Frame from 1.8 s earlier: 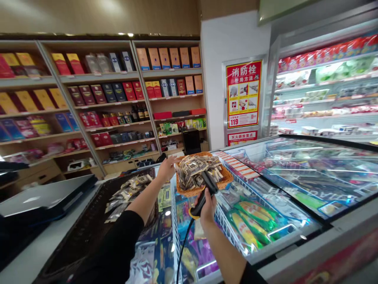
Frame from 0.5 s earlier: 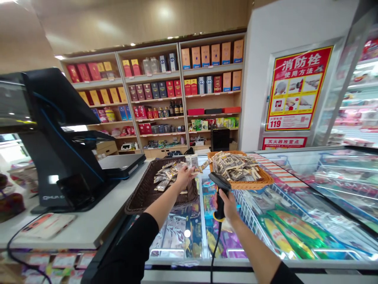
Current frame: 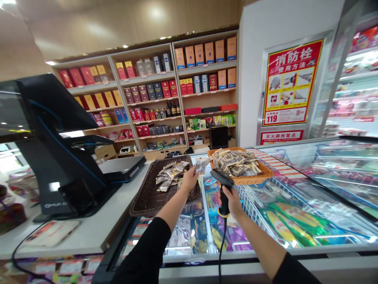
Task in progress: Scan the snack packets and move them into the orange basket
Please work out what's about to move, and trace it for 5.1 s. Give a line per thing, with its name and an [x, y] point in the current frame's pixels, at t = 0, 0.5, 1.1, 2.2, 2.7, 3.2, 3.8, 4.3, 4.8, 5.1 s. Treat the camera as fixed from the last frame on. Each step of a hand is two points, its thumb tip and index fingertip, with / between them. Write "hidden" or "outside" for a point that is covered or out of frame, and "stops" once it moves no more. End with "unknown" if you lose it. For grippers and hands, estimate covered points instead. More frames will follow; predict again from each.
black and yellow barcode scanner: [224, 189] [222, 190] [224, 189] [240, 178] [220, 181] [215, 182] [215, 189] [212, 190] [223, 187] [253, 178]
small snack packet: [201, 166] [203, 167] [203, 168] [214, 156] hidden hidden hidden hidden hidden hidden
small snack packet: hidden hidden hidden hidden hidden [184, 163] [187, 165] [189, 166] [191, 166] [224, 151]
left hand: [199, 173]/[199, 169] [200, 175]/[200, 171] [200, 175]/[200, 170] [216, 158]/[211, 155] [179, 168]/[180, 164] [184, 166]/[182, 166] [189, 167]/[187, 169] [190, 168]/[189, 169] [191, 168]/[191, 168] [221, 155]/[223, 152]
right hand: [222, 186]/[220, 191] [222, 186]/[217, 189] [224, 185]/[220, 190] [242, 174]/[238, 175] [219, 178]/[217, 183] [214, 178]/[212, 182] [210, 187]/[210, 192] [208, 190]/[211, 196] [220, 184]/[221, 190] [253, 175]/[250, 178]

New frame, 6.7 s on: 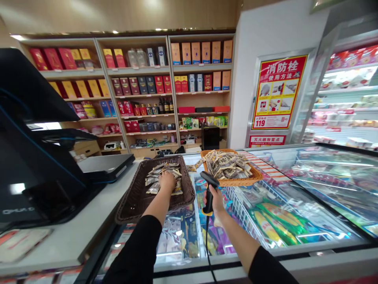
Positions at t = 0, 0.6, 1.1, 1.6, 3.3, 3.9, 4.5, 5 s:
small snack packet: hidden [176, 166] [186, 166] [189, 166] hidden hidden hidden hidden
small snack packet: hidden hidden hidden hidden hidden [176, 187] [176, 169] [180, 172]
left hand: [176, 180]/[172, 175] [173, 166]/[174, 170] [185, 170]/[185, 164] [186, 171]/[187, 169] [217, 160]/[226, 158] [181, 186]/[172, 180] [182, 170]/[181, 167] [179, 171]/[180, 169]
right hand: [208, 184]/[207, 188] [211, 183]/[208, 186] [207, 188]/[207, 195] [207, 190]/[204, 196] unknown

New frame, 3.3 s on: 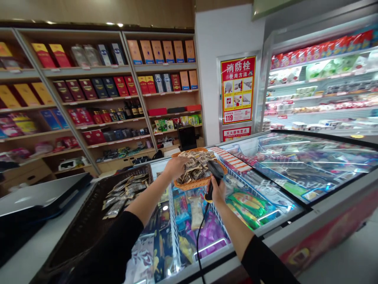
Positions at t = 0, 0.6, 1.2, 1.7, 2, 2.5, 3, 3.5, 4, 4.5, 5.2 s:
black and yellow barcode scanner: hidden [174, 201] [175, 200] [173, 202] [171, 202] [169, 205] [174, 201] [215, 178] [209, 182] [171, 201] [173, 202]
small snack packet: hidden [143, 203] [138, 184] [144, 186] [149, 178] [150, 180] [150, 179] [191, 150] hidden hidden hidden
left hand: [182, 165]/[191, 162] [149, 201]/[138, 196] [144, 184]/[144, 181] [143, 185]/[146, 182] [145, 185]/[146, 179] [147, 186]/[147, 182] [144, 185]/[146, 180] [185, 154]/[193, 152] [170, 161]/[177, 158] [134, 195]/[135, 189] unknown

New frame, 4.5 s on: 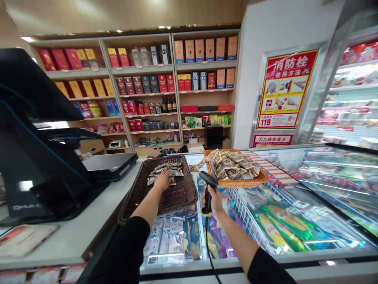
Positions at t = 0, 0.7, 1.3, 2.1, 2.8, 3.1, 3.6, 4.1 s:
black and yellow barcode scanner: [209, 190] [212, 192] [207, 191] [217, 189] [254, 177] [252, 177] [215, 186] [211, 191]
small snack packet: hidden hidden [182, 166] [182, 165] [232, 155] hidden hidden hidden
right hand: [208, 184]/[207, 188] [210, 187]/[208, 189] [202, 195]/[206, 201] [213, 189]/[214, 199] [252, 174]/[249, 181] [251, 174]/[248, 181] [215, 181]/[213, 185] [210, 186]/[209, 189]

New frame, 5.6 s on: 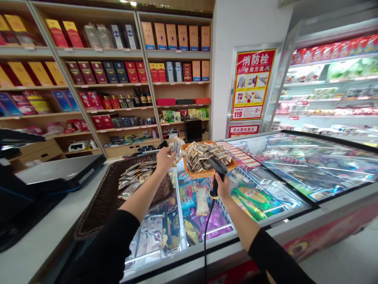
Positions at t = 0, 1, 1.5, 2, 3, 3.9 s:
black and yellow barcode scanner: hidden [221, 169] [196, 181] [184, 189] [179, 190] [241, 171]
small snack packet: hidden hidden hidden hidden [151, 172] [224, 156]
left hand: [175, 153]/[176, 147] [207, 154]/[207, 148] [149, 174]/[149, 172] unknown

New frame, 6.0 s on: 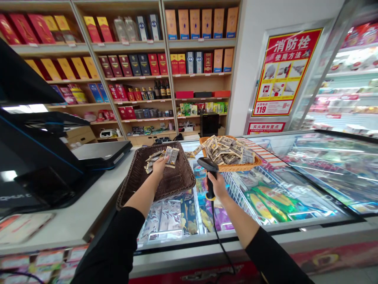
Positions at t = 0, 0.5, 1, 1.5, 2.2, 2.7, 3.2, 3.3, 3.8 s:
black and yellow barcode scanner: [210, 174] [203, 176] [202, 175] [229, 167] [271, 167] [267, 165] [264, 166] [264, 166] [256, 168]
small snack packet: [171, 156] [178, 153] [183, 155] [186, 149] [224, 149] [250, 150] [247, 151] [249, 151] hidden
left hand: [170, 156]/[169, 158] [177, 159]/[175, 157] [177, 160]/[179, 159] [182, 152]/[185, 149] unknown
right hand: [207, 172]/[206, 176] [202, 177]/[200, 183] [201, 176]/[199, 182] [228, 167]/[224, 169] [274, 164]/[267, 168] [271, 162]/[265, 167] [268, 163]/[261, 168] [267, 163]/[261, 168] [255, 166]/[250, 170]

